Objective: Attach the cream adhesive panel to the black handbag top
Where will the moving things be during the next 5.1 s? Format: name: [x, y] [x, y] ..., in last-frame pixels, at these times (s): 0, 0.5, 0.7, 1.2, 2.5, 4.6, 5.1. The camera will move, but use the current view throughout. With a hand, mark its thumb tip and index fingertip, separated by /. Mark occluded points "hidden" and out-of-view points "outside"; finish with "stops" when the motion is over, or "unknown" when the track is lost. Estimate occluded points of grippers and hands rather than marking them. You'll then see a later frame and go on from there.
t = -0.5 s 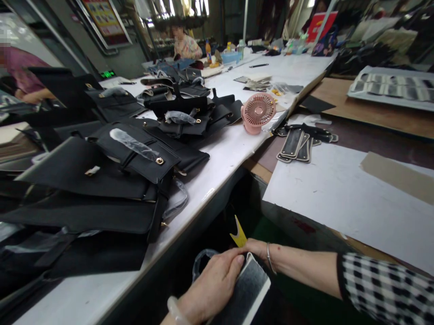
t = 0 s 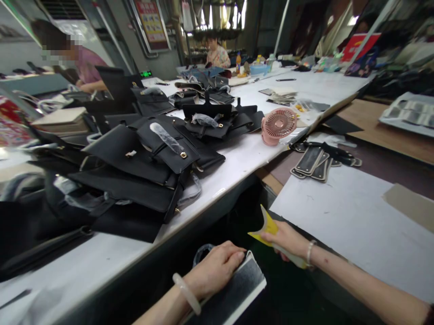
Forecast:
yellow notched scraper tool: [275, 237] [266, 240] [262, 238] [264, 243] [268, 256] [144, 317] [140, 322]
black handbag with cream-edged panel: [227, 293] [228, 291] [229, 288] [231, 291] [213, 308] hidden [201, 312]
left hand: [245, 251]/[250, 260] [242, 252]/[243, 231] [243, 251]/[249, 251] [242, 252]/[247, 259] [244, 258]/[248, 260] unknown
right hand: [255, 239]/[259, 240] [243, 230]/[254, 235] [237, 234]/[248, 236] [238, 236]/[249, 239] [262, 231]/[249, 244] outside/[140, 322] outside

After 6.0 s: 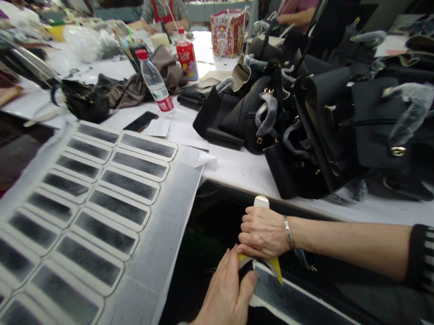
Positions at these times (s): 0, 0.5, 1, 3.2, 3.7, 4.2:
yellow notched scraper tool: [262, 242] [270, 248] [283, 273] outside [252, 320] [254, 315]
black handbag with cream-edged panel: [295, 296] [307, 310] outside [319, 315] stops
left hand: [255, 274]/[252, 248] [253, 271]/[254, 255] [248, 249]/[263, 253] unknown
right hand: [237, 250]/[252, 243] [244, 252]/[258, 247] [257, 259]/[270, 263] [245, 307]/[225, 303] [248, 298]/[225, 298] [251, 293]/[227, 302]

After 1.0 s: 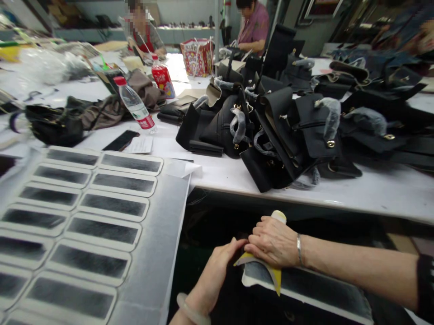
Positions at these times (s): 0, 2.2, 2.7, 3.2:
yellow notched scraper tool: [268, 253] [248, 307] [248, 299] [250, 294]
black handbag with cream-edged panel: [302, 291] [300, 281] stops
right hand: [246, 247]/[258, 249] [240, 287]/[224, 294] [242, 280]/[224, 289] [244, 275]/[226, 292]

